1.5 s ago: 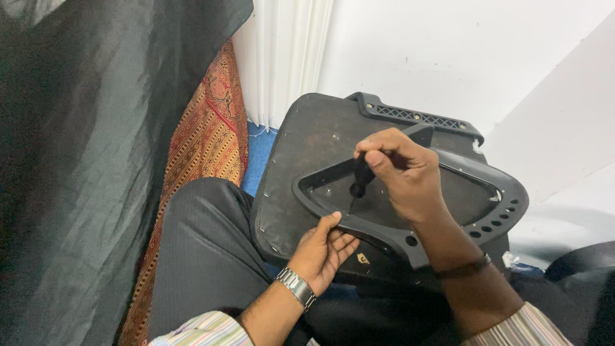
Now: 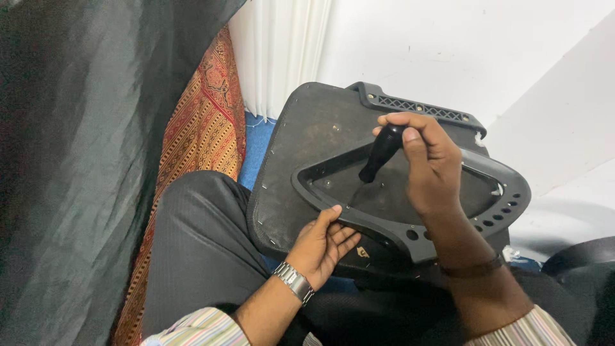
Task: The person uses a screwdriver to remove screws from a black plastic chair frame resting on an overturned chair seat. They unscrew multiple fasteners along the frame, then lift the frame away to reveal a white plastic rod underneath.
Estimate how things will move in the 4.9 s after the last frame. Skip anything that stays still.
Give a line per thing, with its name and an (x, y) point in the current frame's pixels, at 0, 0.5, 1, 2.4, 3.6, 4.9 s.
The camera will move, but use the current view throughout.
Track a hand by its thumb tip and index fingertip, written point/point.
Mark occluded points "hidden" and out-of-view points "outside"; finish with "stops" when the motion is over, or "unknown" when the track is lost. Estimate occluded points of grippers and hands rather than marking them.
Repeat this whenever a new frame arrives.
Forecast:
black-handled screwdriver: (375, 163) (376, 161) (378, 165) (376, 187) (409, 173) (425, 222)
black plastic armrest frame: (408, 197) (410, 195) (409, 195) (410, 191) (412, 193) (397, 190)
left hand: (336, 206)/(349, 212) (337, 207)/(349, 214) (337, 207)/(348, 213) (338, 208)/(348, 213) (339, 208)/(347, 211) (376, 240)/(369, 230)
right hand: (404, 134)/(392, 122) (401, 138)/(397, 121) (391, 140)/(399, 120) (360, 195)/(357, 193) (395, 180)/(391, 171) (397, 207)/(396, 177)

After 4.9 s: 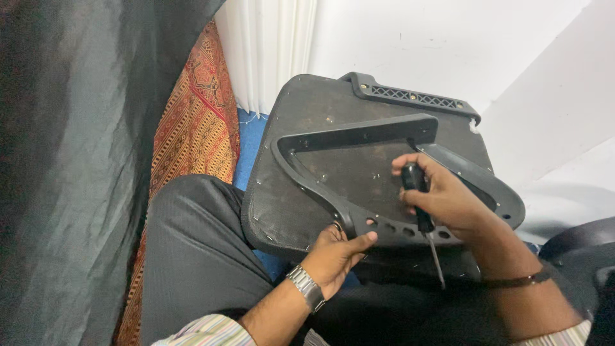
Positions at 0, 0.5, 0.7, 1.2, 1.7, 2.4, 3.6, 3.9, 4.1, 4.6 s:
black-handled screwdriver: (423, 213) (418, 164) (415, 165) (399, 172) (398, 173) (399, 171) (395, 166) (392, 172) (394, 176) (402, 176)
left hand: (374, 233)/(368, 224) (375, 241)/(369, 228) (374, 241)/(371, 229) (372, 243)/(365, 226) stops
right hand: (395, 200)/(392, 170) (415, 142)/(433, 108) (412, 144)/(432, 110) (396, 150)/(405, 128) (402, 143)/(406, 125) (407, 126)/(410, 117) (403, 127)/(400, 114) (396, 139)/(399, 120) (399, 138)/(399, 121) (416, 142)/(422, 128)

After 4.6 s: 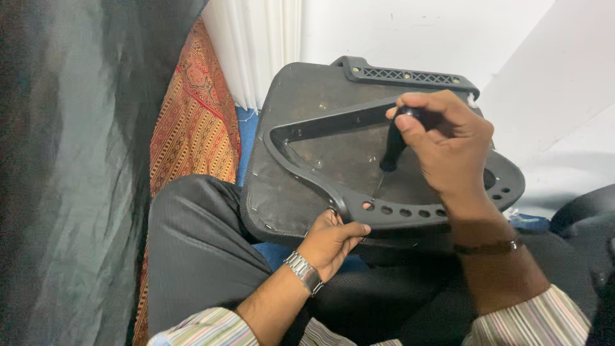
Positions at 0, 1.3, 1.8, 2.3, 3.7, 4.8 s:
black-handled screwdriver: (392, 156) (394, 145) (388, 130) (424, 117) (543, 104) (398, 203)
left hand: (365, 228)/(358, 214) (371, 221)/(362, 207) (372, 220)/(364, 208) (371, 220)/(328, 204) (374, 153)/(372, 142) (359, 216)/(376, 229)
right hand: (403, 119)/(408, 104) (412, 110)/(402, 89) (407, 78)/(395, 60) (471, 54)/(454, 58) (530, 80)/(515, 90) (380, 214)/(403, 212)

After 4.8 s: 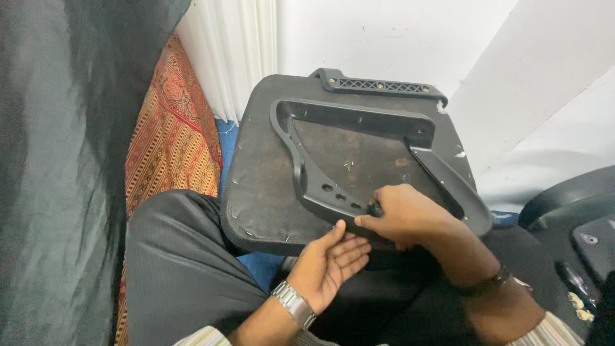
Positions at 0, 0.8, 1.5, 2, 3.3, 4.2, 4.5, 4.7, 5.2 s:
black-handled screwdriver: (376, 209) (438, 144) (410, 148) (393, 148) (379, 155) (392, 155) (391, 160) (390, 161) (394, 158)
black plastic armrest frame: (375, 168) (367, 167) (357, 165) (359, 167) stops
left hand: (339, 224)/(357, 235) (369, 210)/(351, 207) (363, 209)/(352, 210) (361, 208)/(349, 209) (361, 210)/(348, 213) (363, 213)/(348, 216) (363, 214)/(351, 217) (363, 213)/(351, 215) (369, 222)/(353, 217)
right hand: (360, 220)/(381, 217) (453, 112)/(486, 83) (416, 122)/(445, 88) (389, 126)/(411, 81) (371, 119)/(381, 92) (398, 111)/(407, 94) (400, 111)/(403, 100) (400, 115)/(401, 102) (402, 107)/(403, 94)

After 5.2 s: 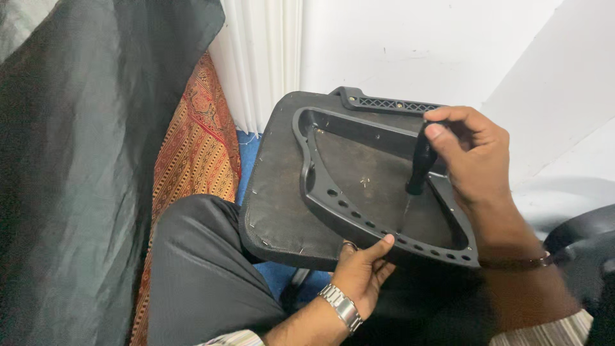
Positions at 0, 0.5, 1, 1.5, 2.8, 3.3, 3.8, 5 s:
black-handled screwdriver: (418, 177) (402, 174) (412, 174) (407, 171) (405, 215) (406, 216) (432, 188) (407, 177)
left hand: (389, 238)/(372, 233) (381, 241)/(359, 242) (382, 232)/(368, 235) (383, 232)/(350, 237) (382, 230)/(362, 234) (381, 230)/(365, 236) (378, 227)/(371, 228) (378, 230)/(365, 231)
right hand: (428, 129)/(429, 117) (411, 132)/(406, 118) (423, 131)/(422, 117) (412, 139)/(411, 114) (391, 227)/(397, 229) (390, 229)/(397, 229) (419, 183)/(409, 152) (412, 148)/(413, 122)

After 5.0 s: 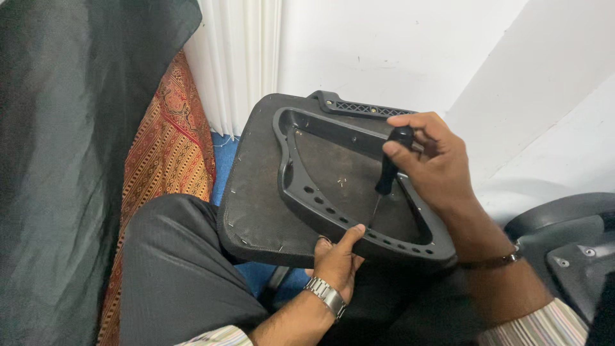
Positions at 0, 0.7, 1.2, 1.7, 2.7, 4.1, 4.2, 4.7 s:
black-handled screwdriver: (387, 175) (397, 173) (399, 173) (433, 153) (381, 213) (416, 240) (405, 230) (370, 224)
black plastic armrest frame: (357, 185) (357, 185) (357, 186) (363, 187) (354, 183) (356, 180) (352, 177) (336, 171)
left hand: (359, 227)/(346, 228) (358, 226)/(349, 227) (357, 226)/(349, 230) (359, 227)/(349, 233) (360, 227)/(347, 233) (342, 199)/(337, 201) (327, 189)/(327, 192) (356, 233)/(332, 226)
right hand: (392, 146)/(392, 122) (431, 124)/(413, 117) (431, 124)/(415, 113) (457, 110)/(458, 111) (370, 224)/(374, 224) (401, 287)/(391, 246) (391, 263)/(399, 244) (351, 255)/(360, 222)

